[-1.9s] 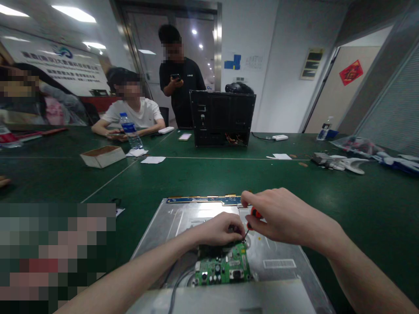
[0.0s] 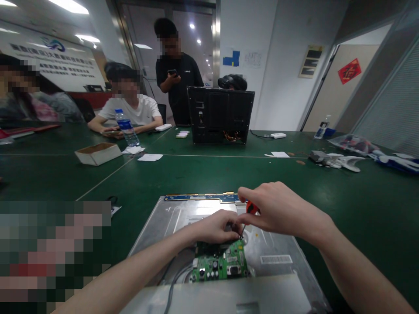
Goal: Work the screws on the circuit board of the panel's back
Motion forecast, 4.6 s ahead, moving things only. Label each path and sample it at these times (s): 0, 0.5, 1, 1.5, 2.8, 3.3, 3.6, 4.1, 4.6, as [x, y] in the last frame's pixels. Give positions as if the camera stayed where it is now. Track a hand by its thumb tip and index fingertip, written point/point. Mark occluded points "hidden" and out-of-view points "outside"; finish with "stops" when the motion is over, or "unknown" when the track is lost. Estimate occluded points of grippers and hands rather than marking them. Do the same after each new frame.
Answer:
right hand: [241, 215]/[246, 207] [246, 212]/[245, 208] [248, 215]/[243, 207] [245, 214]/[245, 206] [245, 210]/[242, 208] [246, 218]/[238, 210] [244, 213]/[242, 208] stops

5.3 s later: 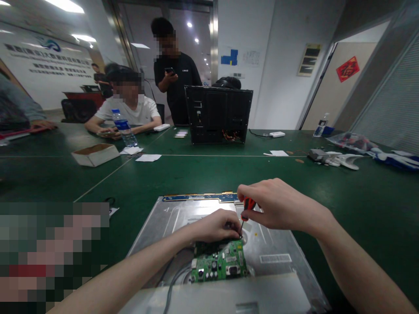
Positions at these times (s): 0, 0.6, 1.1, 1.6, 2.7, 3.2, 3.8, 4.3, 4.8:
orange and black screwdriver: [246, 214] [245, 215] [245, 216] [246, 217] [245, 216] [245, 216] [249, 211] [260, 199] [264, 200]
left hand: [241, 239]/[242, 240] [238, 238]/[242, 240] [238, 238]/[241, 240] [238, 238]/[241, 239] [243, 239]/[241, 242] [241, 239]/[242, 242] [241, 238]/[242, 238] [216, 199]/[216, 201] [202, 217]/[196, 221]
right hand: [246, 211]/[245, 206] [246, 213]/[243, 210] [247, 216]/[242, 209] [245, 216]/[240, 208] [245, 213]/[241, 208] [244, 212]/[242, 207] [249, 209]/[248, 202] [260, 197]/[260, 190] [263, 194]/[268, 193]

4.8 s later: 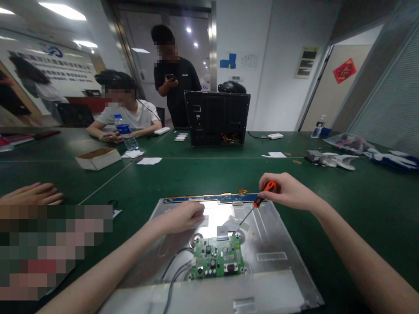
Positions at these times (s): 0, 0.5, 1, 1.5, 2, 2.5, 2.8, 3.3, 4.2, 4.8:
orange and black screwdriver: [259, 201] [262, 203] [257, 207] [258, 207] [263, 208] [269, 246] [268, 249] [265, 250] [265, 253] [253, 251]
left hand: [201, 218]/[196, 221] [224, 258]/[228, 263] [236, 269]/[238, 276] [237, 280]/[244, 277] [239, 269]/[242, 274] [237, 269]/[241, 276] [237, 269]/[241, 275] [237, 271]/[241, 275] [238, 267]/[242, 272] [238, 268]/[245, 269]
right hand: [258, 195]/[263, 194] [267, 192]/[270, 196] [260, 197]/[265, 199] [260, 200]/[264, 201] [266, 196]/[272, 199] [268, 220]/[276, 229] [269, 226]/[278, 237] [267, 228]/[276, 240] [269, 231]/[276, 242] [256, 257]/[251, 231]

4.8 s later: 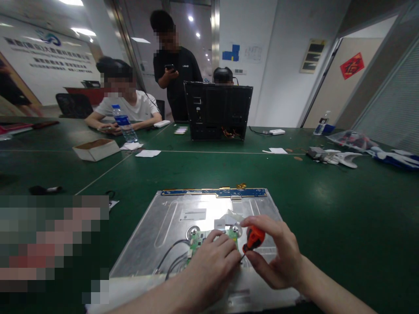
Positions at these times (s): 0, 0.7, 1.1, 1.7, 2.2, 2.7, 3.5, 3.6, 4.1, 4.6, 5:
right hand: [252, 251]/[248, 225] [247, 247]/[250, 218] [252, 247]/[251, 219] [250, 243]/[248, 211] [249, 239]/[255, 203] [248, 240]/[247, 206] [251, 251]/[249, 223] [251, 249]/[250, 222] [252, 252]/[250, 223] [250, 247]/[253, 220] [248, 252]/[251, 223]

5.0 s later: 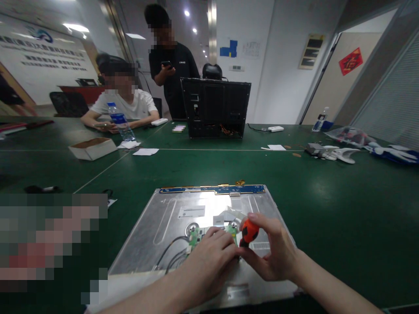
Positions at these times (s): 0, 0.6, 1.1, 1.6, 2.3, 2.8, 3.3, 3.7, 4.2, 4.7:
right hand: [246, 246]/[248, 218] [244, 242]/[242, 225] [252, 233]/[253, 209] [250, 232]/[253, 209] [248, 237]/[253, 211] [246, 244]/[247, 213] [246, 244]/[250, 217] [245, 245]/[249, 217] [246, 247]/[249, 217] [245, 241]/[253, 216]

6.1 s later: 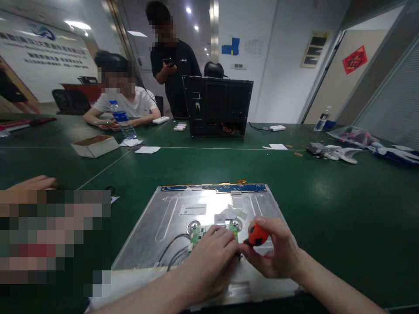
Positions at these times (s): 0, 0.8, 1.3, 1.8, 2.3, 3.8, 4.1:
right hand: [248, 245]/[255, 219] [251, 247]/[247, 219] [247, 247]/[249, 221] [253, 240]/[250, 217] [253, 242]/[249, 219] [257, 241]/[249, 220] [253, 242]/[257, 225]

